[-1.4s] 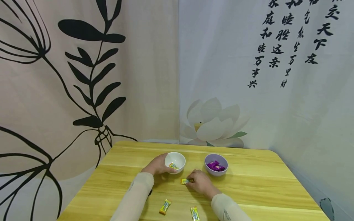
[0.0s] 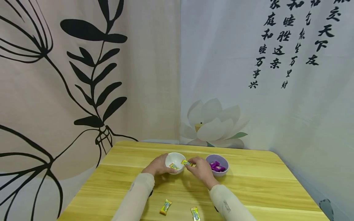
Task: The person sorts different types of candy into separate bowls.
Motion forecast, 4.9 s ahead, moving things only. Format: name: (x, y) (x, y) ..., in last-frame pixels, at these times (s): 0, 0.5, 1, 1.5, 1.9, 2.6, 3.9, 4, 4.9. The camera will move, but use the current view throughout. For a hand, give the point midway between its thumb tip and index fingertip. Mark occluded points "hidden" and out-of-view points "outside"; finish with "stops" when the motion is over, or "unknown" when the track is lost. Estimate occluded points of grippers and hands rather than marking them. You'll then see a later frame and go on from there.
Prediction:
yellow wrapped candy: (195, 214) (195, 214) (195, 214) (195, 214) (195, 214) (195, 214) (197, 197) (197, 196) (187, 170)
right hand: (183, 164) (178, 161) (175, 158) (180, 162) (182, 171) (188, 204) (195, 196) (195, 196) (185, 171)

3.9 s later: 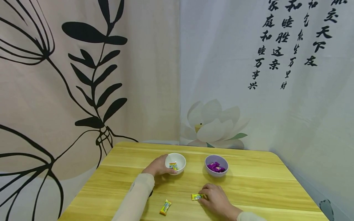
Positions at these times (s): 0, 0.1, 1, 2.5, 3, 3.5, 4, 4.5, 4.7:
yellow wrapped candy: (197, 197) (197, 196) (187, 170) hidden hidden hidden hidden hidden hidden
right hand: (195, 197) (195, 197) (185, 171) (182, 165) (179, 180) (167, 198) (162, 205) (164, 207) (165, 206)

